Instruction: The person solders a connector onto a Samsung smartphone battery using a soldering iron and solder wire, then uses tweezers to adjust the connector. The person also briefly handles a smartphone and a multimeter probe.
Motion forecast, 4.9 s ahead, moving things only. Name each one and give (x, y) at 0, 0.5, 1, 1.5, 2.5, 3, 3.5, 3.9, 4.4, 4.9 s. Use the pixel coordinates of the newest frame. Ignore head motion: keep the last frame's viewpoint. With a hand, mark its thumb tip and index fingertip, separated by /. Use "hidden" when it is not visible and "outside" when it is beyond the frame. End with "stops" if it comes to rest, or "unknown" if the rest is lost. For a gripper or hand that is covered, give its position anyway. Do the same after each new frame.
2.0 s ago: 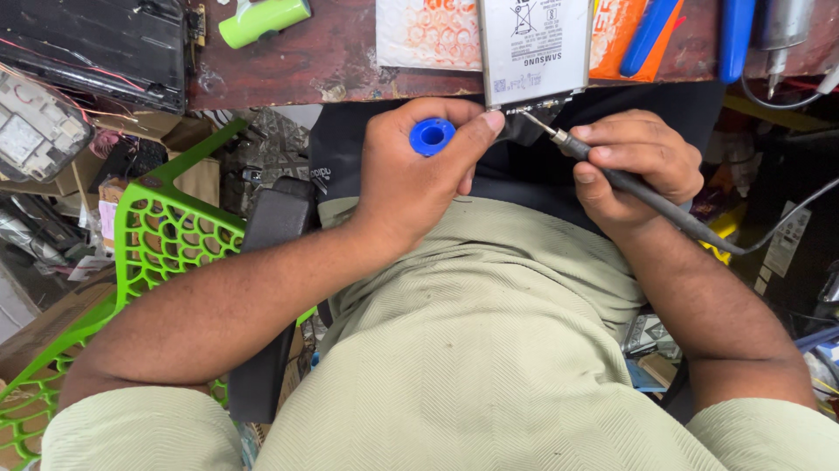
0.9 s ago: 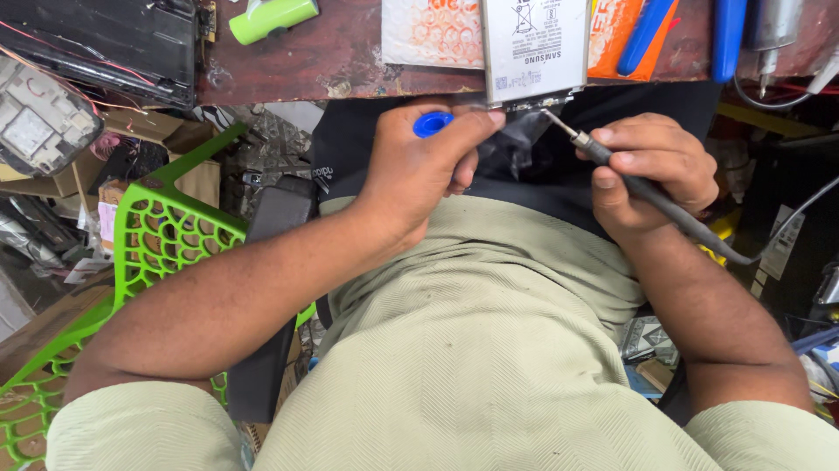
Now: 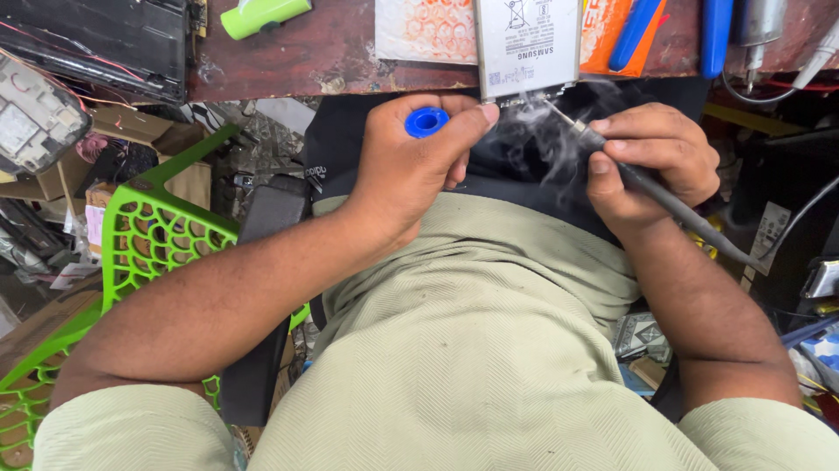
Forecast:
soldering iron with dark handle: (642, 183) (637, 179) (639, 177) (636, 168) (635, 161) (635, 160) (724, 191) (735, 185) (802, 198) outside
blue solder wire spool: (425, 123) (425, 122) (422, 116) (420, 113) (417, 110) (418, 112) (451, 193) outside outside (339, 68)
thin battery connector strip: (522, 99) (521, 98) (522, 99) (520, 102) (518, 98) (515, 100) (530, 233) hidden hidden hidden
left hand: (489, 113)/(487, 125) (488, 114)/(481, 132) (484, 111)/(471, 136) (484, 111)/(483, 128) (481, 109)/(474, 129) (481, 113)/(464, 131) (495, 211)/(484, 212) outside outside (332, 69)/(344, 11)
right hand: (587, 148)/(613, 141) (585, 148)/(611, 141) (585, 149)/(610, 141) (587, 149)/(608, 135) (585, 143)/(607, 130) (588, 145)/(608, 132) (695, 180)/(725, 156) (702, 164)/(736, 140) (780, 178)/(826, 142) unknown

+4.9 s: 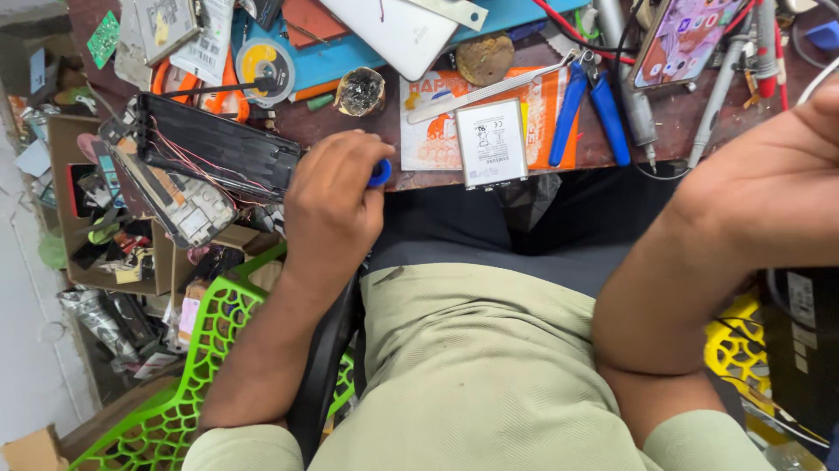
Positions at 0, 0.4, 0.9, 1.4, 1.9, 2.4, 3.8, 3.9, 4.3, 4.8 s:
soldering iron with dark handle: (720, 228) (736, 222) (759, 214) (617, 174) (589, 178) (594, 179) (766, 164) (762, 170) (751, 178) (652, 193)
blue solder wire spool: (378, 171) (372, 137) (369, 122) stops
white Samsung battery: (492, 144) (492, 144) (494, 141) (497, 146) (496, 146) (500, 146) (523, 131) (533, 126) (509, 141) (504, 148)
left hand: (376, 174)/(382, 144) (383, 161)/(383, 129) (455, 192)/(469, 166) (471, 173)/(471, 159) (473, 174)/(478, 158) (472, 176)/(479, 158) (494, 165)/(507, 146) (500, 158)/(511, 137) (473, 167)/(471, 155) (398, 149)/(380, 109)

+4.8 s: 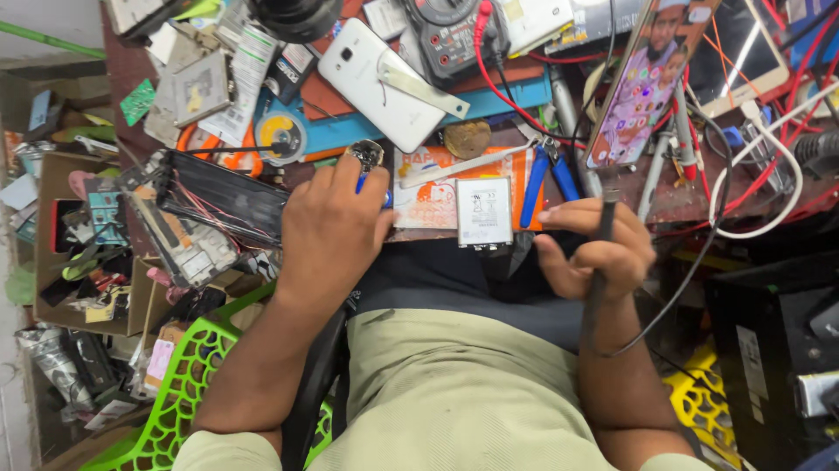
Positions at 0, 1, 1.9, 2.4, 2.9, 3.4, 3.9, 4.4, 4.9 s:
smartphone in clear case with portrait wallpaper: (649, 76) (649, 76) (649, 76) (641, 76) (694, 70) (502, 147) (437, 128) (518, 182) (479, 218)
grey multimeter probe with black lead: hidden hidden hidden hidden hidden hidden hidden (691, 171) (695, 125)
left hand: (391, 211)/(378, 179) (384, 198)/(367, 171) outside outside (590, 128)/(586, 113) (431, 93)/(528, 67) (374, 70)/(465, 41) (458, 110)/(611, 109) (457, 211)/(565, 179)
right hand: (552, 238)/(593, 252) outside outside (597, 116)/(762, 20) (651, 100)/outside (680, 9)/outside outside (671, 213)/(656, 181) (646, 151)/(677, 150)

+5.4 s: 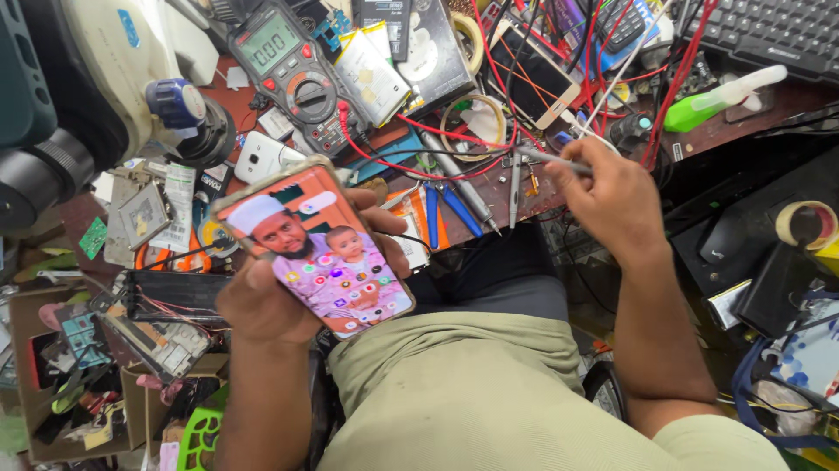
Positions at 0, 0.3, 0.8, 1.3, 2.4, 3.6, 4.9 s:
smartphone in clear case with portrait wallpaper: (319, 249) (303, 260) (335, 269) (348, 261) (322, 254) (336, 244) (346, 235)
grey multimeter probe with black lead: (556, 161) (522, 160) (489, 102) (517, 132) (517, 132) hidden hidden
white battery with yellow edge: (372, 79) (372, 79) (372, 79) (372, 79) (349, 47) (379, 59) (393, 76)
left hand: (258, 268)/(371, 192) (256, 280)/(355, 201) (320, 278)/(372, 220) (338, 255)/(383, 210) (315, 238)/(354, 203) (331, 223)/(366, 192) (347, 213)/(373, 180)
right hand: (556, 167)/(571, 163) (520, 172)/(541, 151) (520, 132)/(490, 104) (354, 85)/(384, 30) (331, 46)/outside (351, 26)/(329, 5) unknown

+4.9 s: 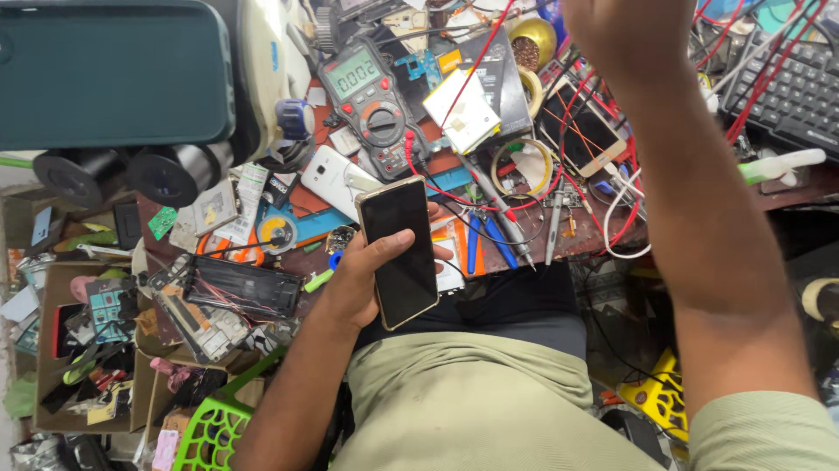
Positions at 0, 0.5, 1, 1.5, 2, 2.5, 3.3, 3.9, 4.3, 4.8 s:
smartphone in clear case with portrait wallpaper: (399, 254) (451, 282) (556, 361) (521, 347) (508, 337) (505, 333) (492, 316) (494, 318) (480, 315) (437, 322)
grey multimeter probe with red tip and lead: (486, 190) (486, 190) (486, 190) (477, 177) (476, 181) (501, 166) (524, 136) (541, 152) (721, 205) (666, 293)
white battery with yellow edge: (464, 111) (464, 111) (464, 111) (464, 111) (464, 111) (467, 90) (447, 74) (424, 66) (424, 66) hidden
left hand: (408, 235)/(430, 207) (466, 295)/(489, 242) (563, 411)/(561, 371) (528, 393)/(523, 352) (518, 381)/(511, 345) (514, 376)/(507, 343) (504, 355)/(496, 323) (504, 359)/(495, 327) (492, 358)/(494, 316) (448, 362)/(465, 311)

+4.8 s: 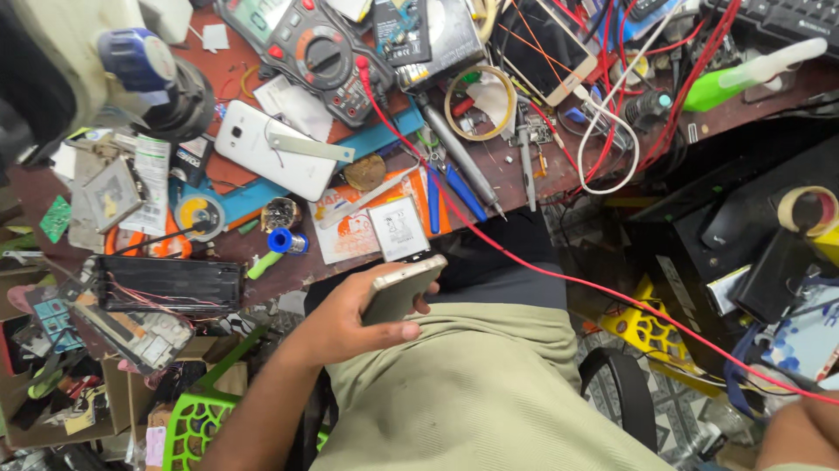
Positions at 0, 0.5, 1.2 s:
smartphone in clear case with portrait wallpaper: (401, 290) (344, 294) (396, 331)
grey multimeter probe with red tip and lead: (659, 227) (618, 296) (514, 305)
left hand: (417, 335)/(433, 273) (272, 254)/(348, 240) (429, 333)/(371, 261)
right hand: outside/(835, 372) (643, 286)/(624, 318) (521, 322)/(516, 291)

